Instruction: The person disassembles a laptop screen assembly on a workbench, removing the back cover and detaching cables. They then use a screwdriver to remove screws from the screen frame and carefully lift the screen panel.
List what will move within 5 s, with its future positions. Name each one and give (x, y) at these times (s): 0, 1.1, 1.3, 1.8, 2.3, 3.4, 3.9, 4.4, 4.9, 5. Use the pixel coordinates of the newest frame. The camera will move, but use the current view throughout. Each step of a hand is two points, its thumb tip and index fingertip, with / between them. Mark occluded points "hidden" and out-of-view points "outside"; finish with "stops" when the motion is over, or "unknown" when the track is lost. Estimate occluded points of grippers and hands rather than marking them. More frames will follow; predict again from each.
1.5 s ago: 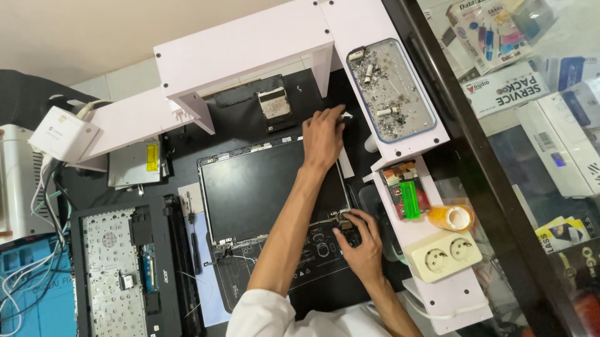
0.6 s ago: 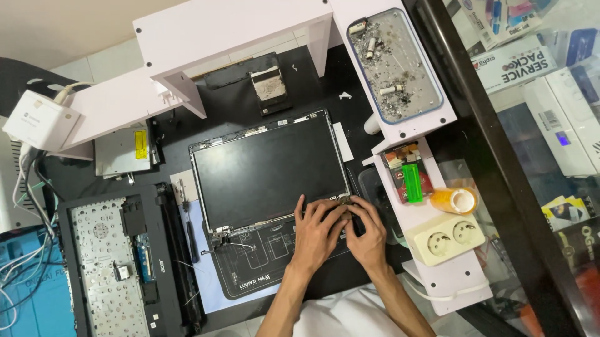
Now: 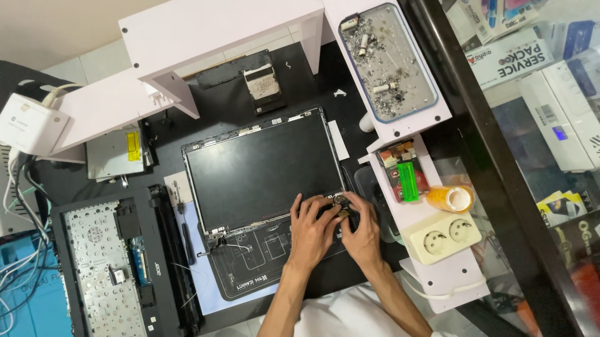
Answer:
left hand: (338, 220)/(339, 208) (336, 215)/(336, 205) (336, 214)/(336, 205) (330, 215)/(337, 202) (328, 216)/(336, 206) (335, 212)/(336, 205) (309, 220)/(310, 204) (201, 241)/(205, 217) (198, 239)/(211, 216) (198, 239)/(210, 215)
right hand: (345, 213)/(349, 192) (346, 212)/(343, 203) (346, 211)/(344, 203) (347, 211)/(348, 202) (347, 212)/(345, 204) (348, 211)/(346, 205) (343, 211)/(344, 194) stops

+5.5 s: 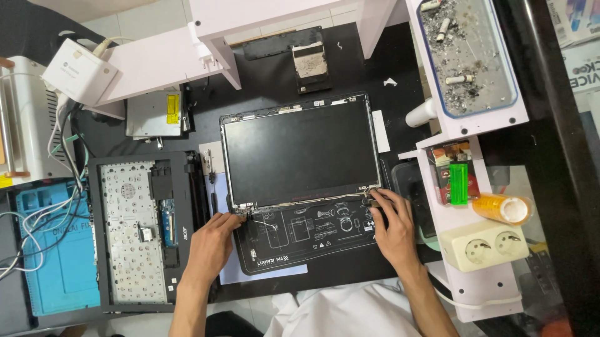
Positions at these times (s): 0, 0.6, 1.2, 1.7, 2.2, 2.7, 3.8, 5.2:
black-handled screwdriver: (214, 203) (214, 203) (214, 203) (214, 203) (214, 203) (207, 217) (323, 233) (326, 227)
left hand: (226, 233)/(240, 220) (228, 230)/(238, 222) (235, 228)/(240, 220) (234, 229)/(238, 222) (238, 227)/(238, 221) (218, 221)/(211, 221) (302, 238)/(299, 231) (309, 239)/(307, 235)
right hand: (373, 209)/(374, 192) (377, 208)/(375, 194) (379, 207)/(375, 199) (378, 203)/(374, 196) (376, 198)/(372, 189) (372, 206)/(375, 190) (345, 220)/(345, 205) (352, 225)/(348, 218)

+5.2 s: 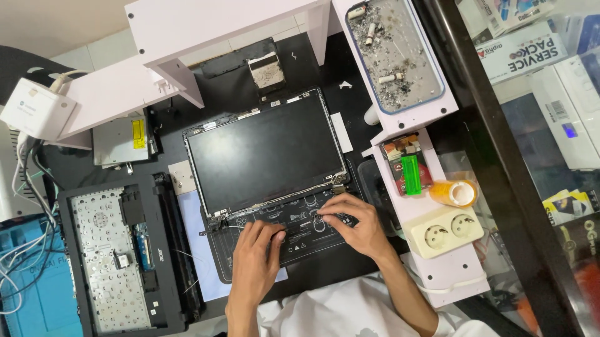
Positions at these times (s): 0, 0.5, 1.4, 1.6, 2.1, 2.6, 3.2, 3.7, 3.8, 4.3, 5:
black-handled screwdriver: (281, 232) (282, 232) (276, 225) (276, 225) (278, 220) (274, 218) (280, 220) (284, 222) (284, 223) (285, 222) (281, 218)
left hand: (281, 234)/(279, 230) (284, 235)/(282, 230) (267, 230)/(267, 227) (266, 231)/(267, 226) (265, 228)/(268, 219) (264, 223)/(262, 220) (273, 225)/(271, 218) (280, 226)/(278, 219) (281, 226)/(279, 220) (283, 227)/(281, 220) (275, 224)/(273, 221)
right hand: (325, 218)/(322, 210) (326, 217)/(328, 214) (338, 209)/(337, 205) (335, 210)/(336, 206) (332, 218)/(332, 214) (339, 205)/(340, 201) (316, 220)/(317, 209) (311, 222)/(312, 213) (312, 222)/(313, 213) (315, 220)/(314, 214) (348, 201)/(345, 198)

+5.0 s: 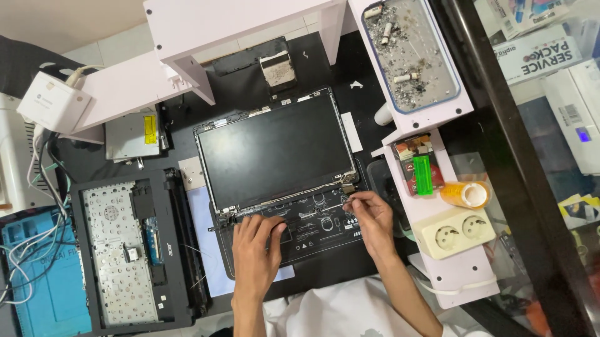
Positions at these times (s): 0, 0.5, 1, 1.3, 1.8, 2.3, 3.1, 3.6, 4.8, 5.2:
black-handled screwdriver: (289, 220) (292, 220) (294, 219) (296, 214) (317, 191) (322, 189) (355, 184) (354, 183) (360, 182) (367, 176)
left hand: (283, 225)/(281, 223) (286, 224)/(284, 221) (289, 224)/(287, 219) (292, 221)/(287, 214) (304, 202)/(310, 189) (304, 199)/(313, 183) (342, 189)/(341, 182) (336, 185)/(334, 179) (342, 186)/(341, 181) (350, 185)/(349, 177)
right hand: (355, 202)/(352, 199) (357, 202)/(354, 199) (355, 202)/(353, 199) (349, 204)/(355, 193) (343, 201)/(346, 184) (338, 201)/(345, 180) (338, 201)/(347, 178) (338, 199)/(346, 178) stops

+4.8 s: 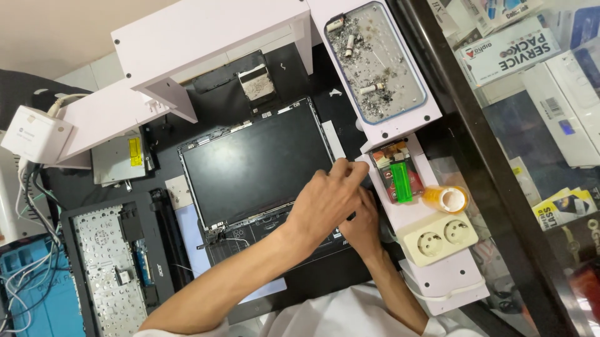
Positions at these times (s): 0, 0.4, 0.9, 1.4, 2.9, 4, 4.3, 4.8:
black-handled screwdriver: (352, 191) (359, 184) (274, 195) (196, 206) (273, 251) stops
left hand: (335, 195)/(334, 190) (343, 194)/(342, 186) (340, 188)/(338, 182) (198, 219)/(197, 219) (262, 258)/(261, 254) stops
right hand: (335, 209)/(342, 188) (335, 207)/(342, 188) (333, 207)/(341, 188) (340, 207)/(344, 188) (326, 223)/(322, 215) stops

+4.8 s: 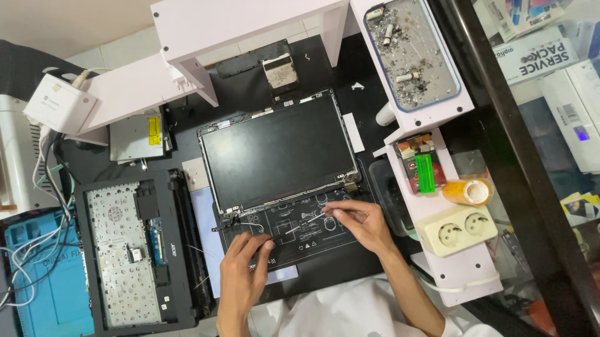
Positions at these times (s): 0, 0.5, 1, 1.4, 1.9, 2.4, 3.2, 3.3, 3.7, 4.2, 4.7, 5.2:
black-handled screwdriver: (278, 237) (275, 240) (248, 231) (220, 221) (217, 221) (223, 218) (232, 211) (237, 211) (244, 209) (237, 209) (244, 207) (233, 210)
left hand: (269, 242)/(267, 238) (269, 244)/(267, 235) (244, 238)/(240, 232) (214, 224)/(210, 225) (212, 227)/(206, 229) (217, 231)/(215, 223) (234, 226)/(226, 215) (227, 228)/(225, 217) (230, 227)/(227, 214) (224, 225)/(219, 218) stops
right hand: (336, 213)/(328, 205) (333, 222)/(324, 214) (324, 223)/(316, 200) (325, 213)/(321, 203) (322, 211)/(318, 203) stops

